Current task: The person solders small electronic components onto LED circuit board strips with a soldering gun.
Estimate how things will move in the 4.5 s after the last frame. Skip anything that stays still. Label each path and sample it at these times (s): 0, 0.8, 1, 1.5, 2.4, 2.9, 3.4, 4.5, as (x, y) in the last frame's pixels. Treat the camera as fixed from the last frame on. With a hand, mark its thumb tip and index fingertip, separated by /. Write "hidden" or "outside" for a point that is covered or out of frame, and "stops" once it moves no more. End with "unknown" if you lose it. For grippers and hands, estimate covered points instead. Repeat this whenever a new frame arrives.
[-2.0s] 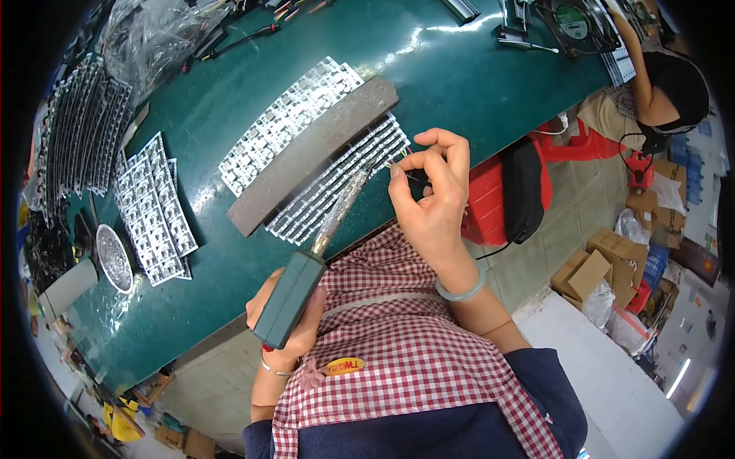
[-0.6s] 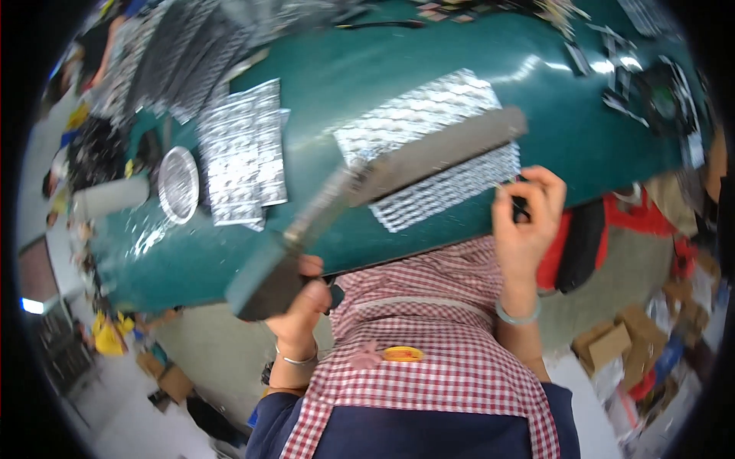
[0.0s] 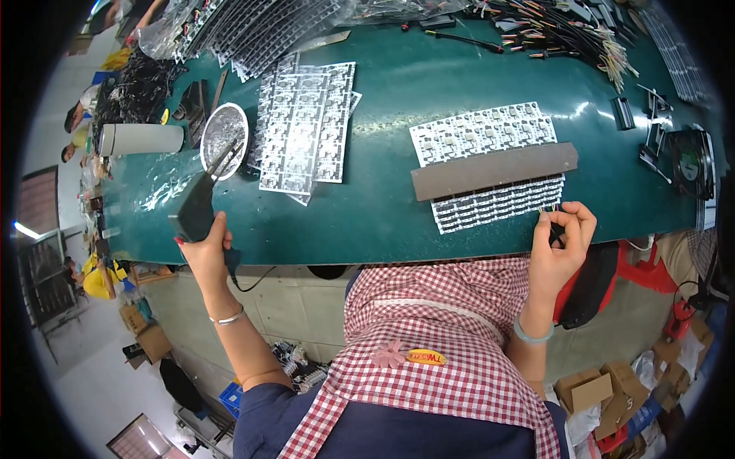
green soldering gun: (200, 200) (410, 260) (415, 258) (424, 256) (403, 253) (427, 255) (399, 254) (412, 253)
black cable with colored wire ends: (555, 226) (541, 228) stops
left hand: (220, 210)/(216, 212) (417, 279)/(420, 259) (421, 275)/(426, 257) (428, 270)/(435, 258) (415, 271)/(415, 251) (427, 269)/(432, 259) (412, 270)/(412, 255) (421, 269)/(424, 249)
right hand: (543, 216)/(547, 220) (534, 219)/(540, 221) (534, 218)/(539, 219) (530, 222)/(540, 223) (534, 220)/(542, 221) (532, 220)/(541, 222) stops

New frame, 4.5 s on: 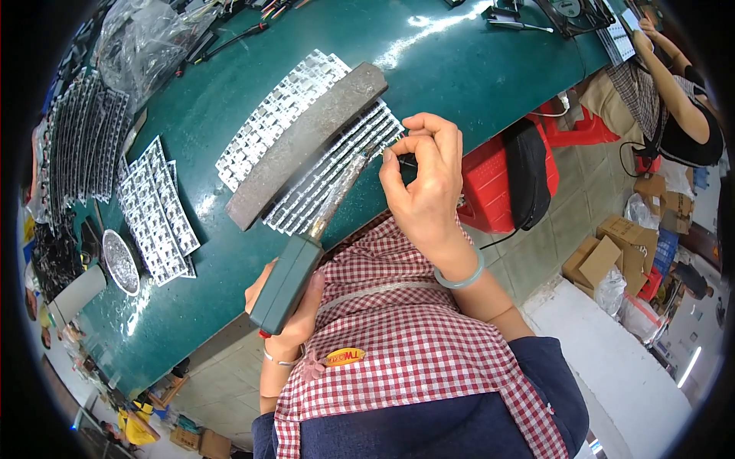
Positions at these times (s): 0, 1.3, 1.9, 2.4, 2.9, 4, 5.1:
green soldering gun: (295, 267) (302, 264) (288, 274) (305, 267) (305, 270) (303, 273) (131, 330)
black cable with colored wire ends: (407, 163) (404, 163) (403, 169) (397, 172) (395, 173) (397, 175) (375, 174)
left hand: (314, 276)/(302, 258) (316, 273)/(308, 264) (309, 281)/(296, 265) (317, 278)/(309, 267) (315, 283)/(309, 272) (315, 282)/(309, 270) (147, 333)/(147, 336)
right hand: (393, 156)/(400, 150) (394, 160)/(401, 157) (390, 163)/(396, 159) (388, 165)/(391, 161) (388, 164)/(392, 162) (390, 167)/(393, 162) (401, 155)/(409, 135)

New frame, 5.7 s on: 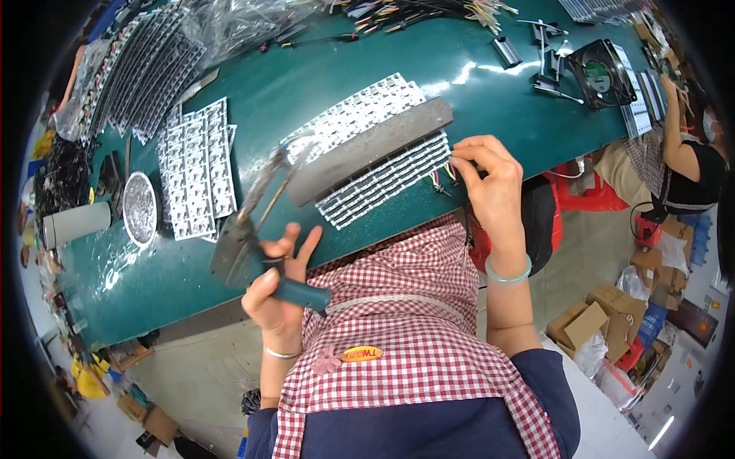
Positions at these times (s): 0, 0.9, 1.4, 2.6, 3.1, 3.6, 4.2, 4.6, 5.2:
green soldering gun: (245, 247) (262, 251) (268, 246) (279, 262) (304, 264) (317, 274) (325, 272) (304, 283) (305, 278)
black cable with colored wire ends: hidden hidden hidden (443, 208) (435, 205) (426, 211) (425, 211) (424, 211) (434, 212)
left hand: (267, 281)/(269, 254) (295, 274)/(293, 246) (300, 270)/(300, 246) (315, 285)/(307, 248) (327, 279)/(319, 260) (328, 284)/(324, 270) (330, 286)/(324, 273) (321, 287)/(315, 272) (322, 284)/(313, 266)
right hand: (457, 161)/(459, 157) (459, 143)/(460, 140) (466, 26)/(465, 21) (428, 199)/(436, 195) (422, 195)/(430, 193) (415, 198)/(422, 196) (414, 199)/(421, 197) (414, 199)/(420, 197) (418, 198)/(427, 196)

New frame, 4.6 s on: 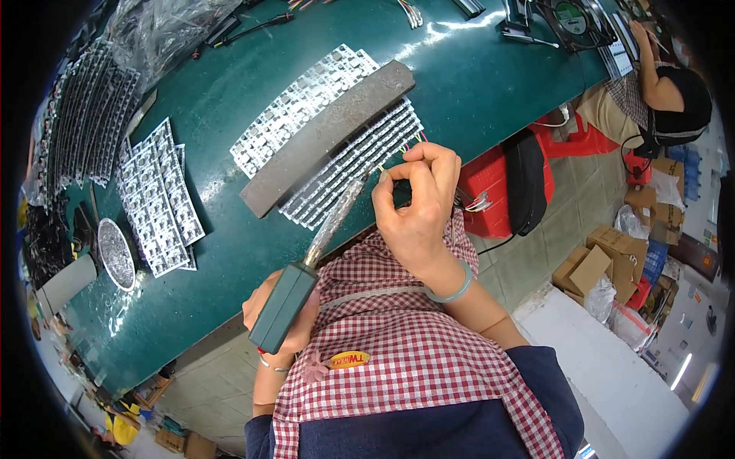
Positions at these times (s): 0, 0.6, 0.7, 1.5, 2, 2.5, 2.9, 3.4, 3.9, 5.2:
green soldering gun: (292, 291) (292, 286) (292, 286) (288, 285) (293, 275) (312, 237) (338, 170) (356, 165) (345, 161) (346, 151)
black cable with colored wire ends: (403, 190) (414, 190) (414, 190) (415, 189) (421, 187) (412, 190) (406, 189) stops
left hand: (310, 291)/(300, 278) (311, 288)/(297, 272) (310, 287)/(298, 271) (310, 287)/(296, 271) (319, 279)/(303, 262) (349, 254)/(339, 238) (371, 197)/(353, 171) (371, 200)/(352, 166) (366, 191)/(345, 165) (366, 185)/(345, 160)

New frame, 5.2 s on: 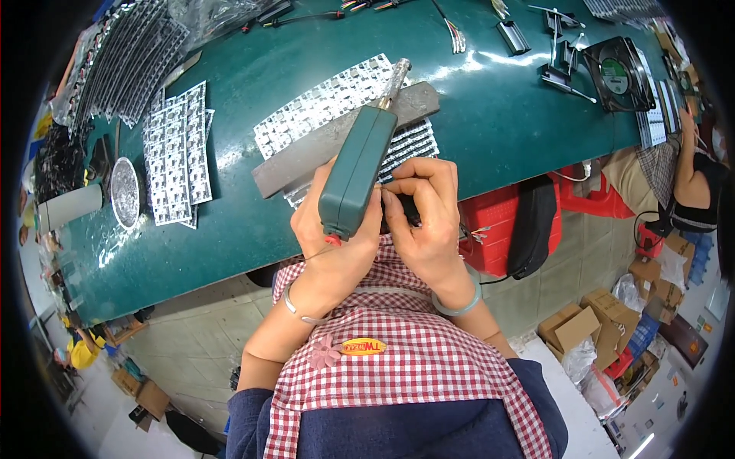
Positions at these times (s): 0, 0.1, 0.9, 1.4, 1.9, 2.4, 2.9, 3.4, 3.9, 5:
green soldering gun: (363, 155) (364, 155) (324, 180) (272, 253) (281, 259) (293, 256) (306, 251) (305, 251) (285, 260) (301, 254)
black cable with colored wire ends: (408, 205) (409, 206) (415, 202) (409, 205) (420, 204) (422, 199) (420, 199) (419, 200) (422, 203) (424, 198)
left hand: (374, 192)/(360, 163) (375, 191)/(360, 164) (355, 204)/(343, 189) (308, 261)/(296, 243) (307, 269)/(297, 253) (311, 272)/(302, 252) (317, 268)/(309, 253) (314, 266)/(308, 255) (303, 273)/(295, 252) (314, 267)/(309, 249)
right hand: (390, 194)/(395, 188) (389, 195)/(394, 188) (395, 189)/(402, 182) (391, 189)/(398, 188) (405, 186)/(413, 182) (410, 185)/(415, 187) (409, 187)/(412, 189) (408, 186)/(412, 190) (407, 188)/(414, 184) (413, 187)/(419, 186)

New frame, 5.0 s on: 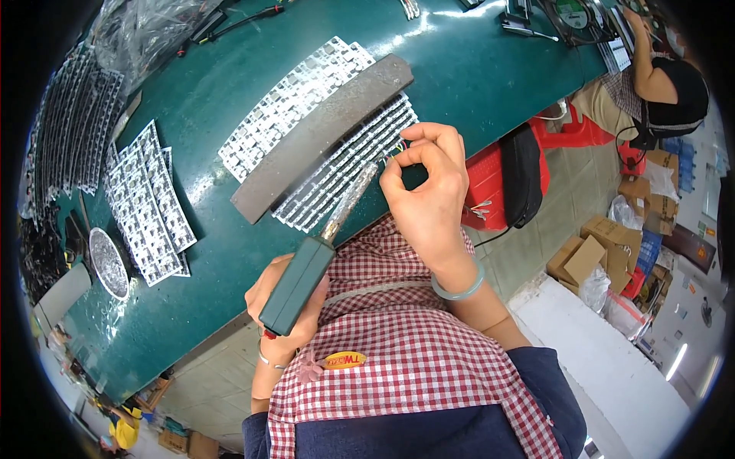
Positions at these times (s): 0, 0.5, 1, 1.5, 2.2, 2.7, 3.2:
green soldering gun: (304, 270) (310, 263) (288, 282) (288, 280) (293, 278) (301, 275) (306, 269)
left hand: (322, 279)/(311, 262) (320, 274)/(314, 264) (312, 287)/(300, 273) (308, 287)/(296, 270) (312, 283)/(300, 267) (315, 283)/(307, 269) (317, 279)/(308, 269)

